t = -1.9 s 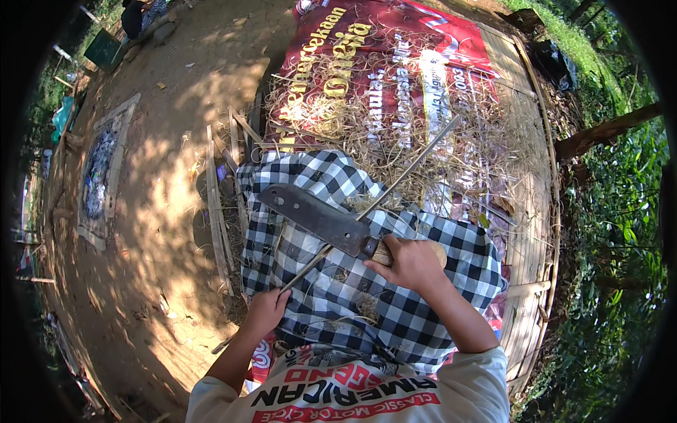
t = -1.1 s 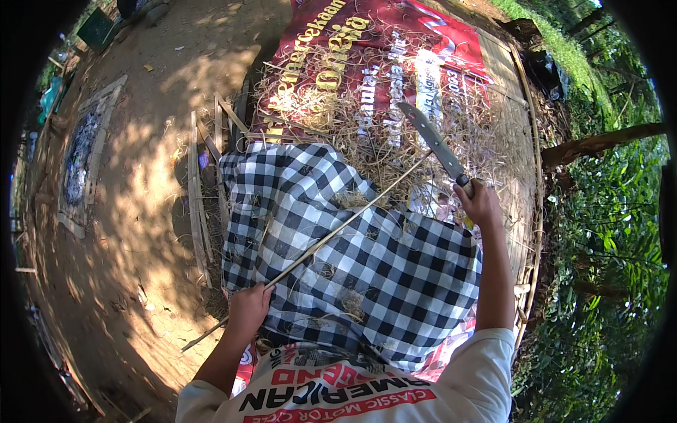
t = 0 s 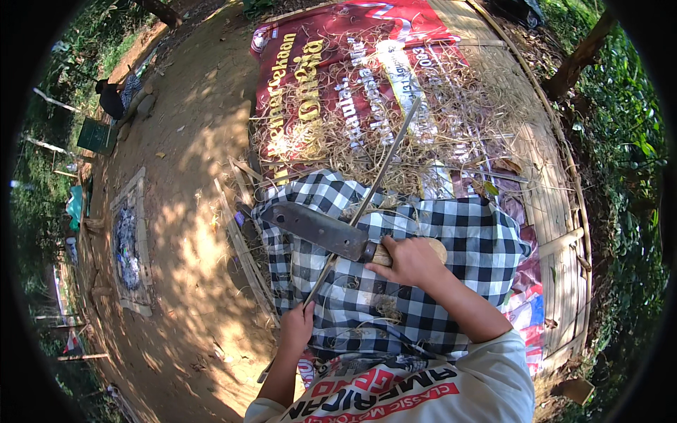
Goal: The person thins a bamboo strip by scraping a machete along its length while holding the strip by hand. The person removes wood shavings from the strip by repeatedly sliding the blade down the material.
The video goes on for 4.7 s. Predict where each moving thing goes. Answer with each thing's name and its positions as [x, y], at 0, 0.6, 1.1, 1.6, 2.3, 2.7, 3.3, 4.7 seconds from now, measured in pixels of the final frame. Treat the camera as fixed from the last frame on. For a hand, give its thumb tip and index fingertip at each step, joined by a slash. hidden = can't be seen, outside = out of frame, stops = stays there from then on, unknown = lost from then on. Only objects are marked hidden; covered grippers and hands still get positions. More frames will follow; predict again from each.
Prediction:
machete with wooden handle: [341, 238] [506, 143] [374, 171] [342, 243] [496, 143] [339, 228] [400, 191] [506, 142]
long thin bamboo strip: [350, 226] [346, 213] [335, 217] [355, 228] [345, 215] [347, 215] [347, 244] [345, 228]
right hand: [371, 267]/[391, 249] [498, 162]/[503, 174] [401, 226]/[415, 218] [377, 263]/[394, 241] [499, 184]/[508, 187] [376, 249]/[395, 227] [436, 207]/[451, 186] [492, 157]/[490, 166]

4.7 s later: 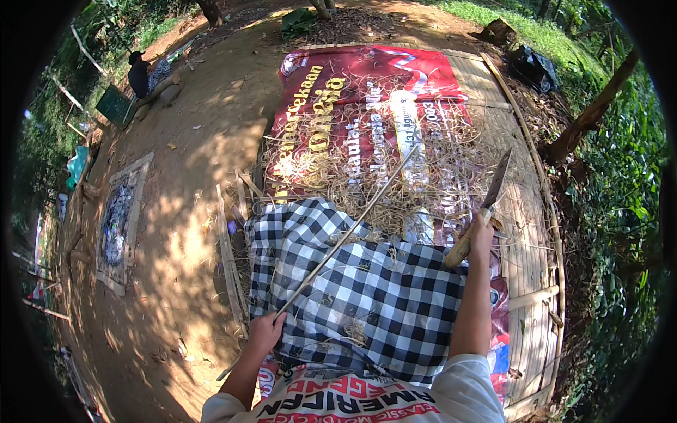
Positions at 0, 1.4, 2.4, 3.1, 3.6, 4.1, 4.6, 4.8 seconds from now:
machete with wooden handle: [491, 198] [357, 243] [444, 178] [353, 257] [471, 174] [456, 190] [379, 224] [399, 216]
long thin bamboo strip: [330, 254] [326, 272] [338, 262] [332, 275] [341, 267] [327, 255] [333, 265] [334, 267]
right hand: [475, 210]/[472, 219] [382, 263]/[399, 248] [442, 211]/[450, 220] [382, 276]/[399, 258] [473, 201]/[487, 209] [468, 234]/[478, 233] [404, 282]/[400, 264] [412, 266]/[417, 257]

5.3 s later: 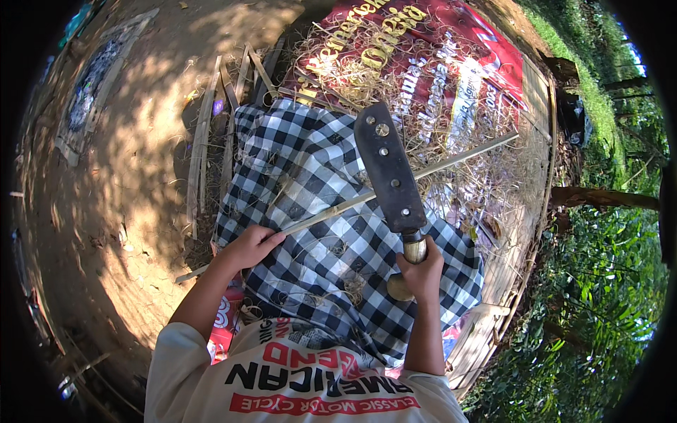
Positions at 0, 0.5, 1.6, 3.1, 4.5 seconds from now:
machete with wooden handle: [399, 196] [439, 194] [427, 198] [392, 212] [399, 213]
right hand: [401, 253]/[411, 247] [416, 253]/[428, 245] [413, 254]/[425, 238] [376, 275]/[381, 262] [387, 270]/[393, 258]

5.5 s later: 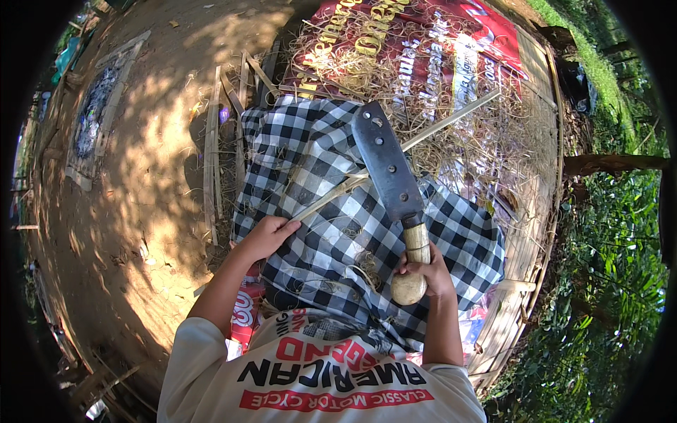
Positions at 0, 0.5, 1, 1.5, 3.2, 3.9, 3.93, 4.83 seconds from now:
machete with wooden handle: [399, 192] [389, 202] [356, 210] [383, 204] [422, 187] [450, 192] [438, 194] [363, 235]
long thin bamboo strip: [347, 185] [343, 190] [342, 185] [347, 187] [349, 197] [359, 197] stops
right hand: [404, 265]/[406, 243] [392, 268]/[398, 262] [368, 283]/[369, 271] [392, 274]/[395, 269] [414, 247]/[420, 243] [425, 260]/[430, 258] [418, 265]/[423, 262] [391, 299]/[394, 292]

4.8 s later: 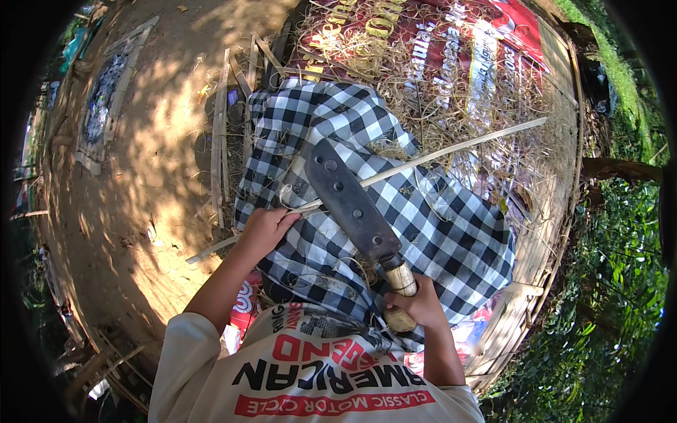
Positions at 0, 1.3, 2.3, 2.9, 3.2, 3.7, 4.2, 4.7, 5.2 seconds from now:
machete with wooden handle: [365, 227] [470, 182] [395, 202] [383, 216] [379, 216] [364, 217] [479, 198] [484, 202] [395, 169]
long thin bamboo strip: [365, 183] [360, 182] [357, 184] [356, 181] [353, 180] [363, 169] [317, 91] [366, 155] [355, 156]
left hand: [298, 215]/[288, 218] [293, 217]/[277, 223] [293, 216]/[280, 222] [292, 215]/[280, 223] [294, 214]/[282, 222] [291, 213]/[282, 220] [274, 169]/[272, 175] [295, 194]/[288, 205] [283, 201]/[273, 218]
right hand: [391, 297]/[394, 289] [437, 248]/[444, 244] [408, 276]/[413, 269] [397, 282]/[398, 276] [390, 287]/[392, 277] [387, 290]/[391, 280] [438, 260]/[443, 256] [435, 262]/[448, 254] [403, 248]/[424, 234]

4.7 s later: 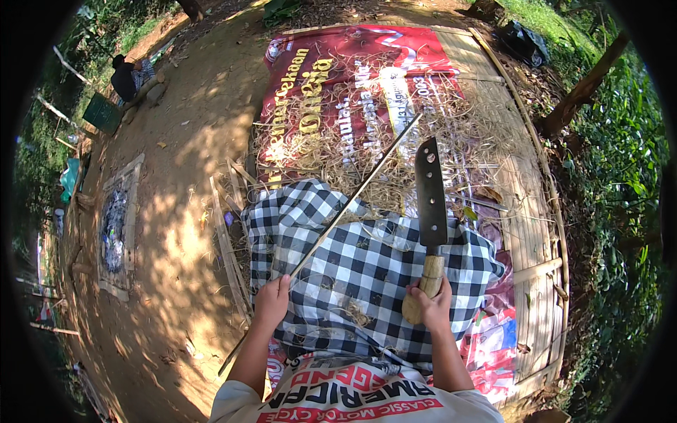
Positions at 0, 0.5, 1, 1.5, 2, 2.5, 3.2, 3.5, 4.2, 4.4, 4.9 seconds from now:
machete with wooden handle: [433, 220] [342, 231] [334, 255] [447, 166] [451, 151] [330, 231] [447, 142] [374, 159] [338, 225] [346, 220] [352, 212]
long thin bamboo strip: [328, 229] [328, 234] [339, 234] [331, 247] [329, 223] [337, 219] [333, 213] [330, 209] [329, 212] [333, 207] [327, 212]
left hand: [285, 276]/[285, 286] [283, 286]/[281, 301] [291, 290]/[289, 304] [292, 291]/[290, 306] [288, 291]/[286, 308] [286, 291]/[283, 308] [286, 292]/[283, 307] [282, 286]/[279, 298] [285, 287]/[281, 302] stops
right hand: [413, 288]/[423, 277] [373, 286]/[390, 270] [375, 276]/[392, 256] [458, 204]/[476, 205] [453, 193]/[466, 200] [372, 245]/[388, 224] [448, 174]/[455, 179] [399, 200]/[413, 193] [375, 239]/[390, 220] [382, 234]/[399, 216] [386, 232]/[404, 215]

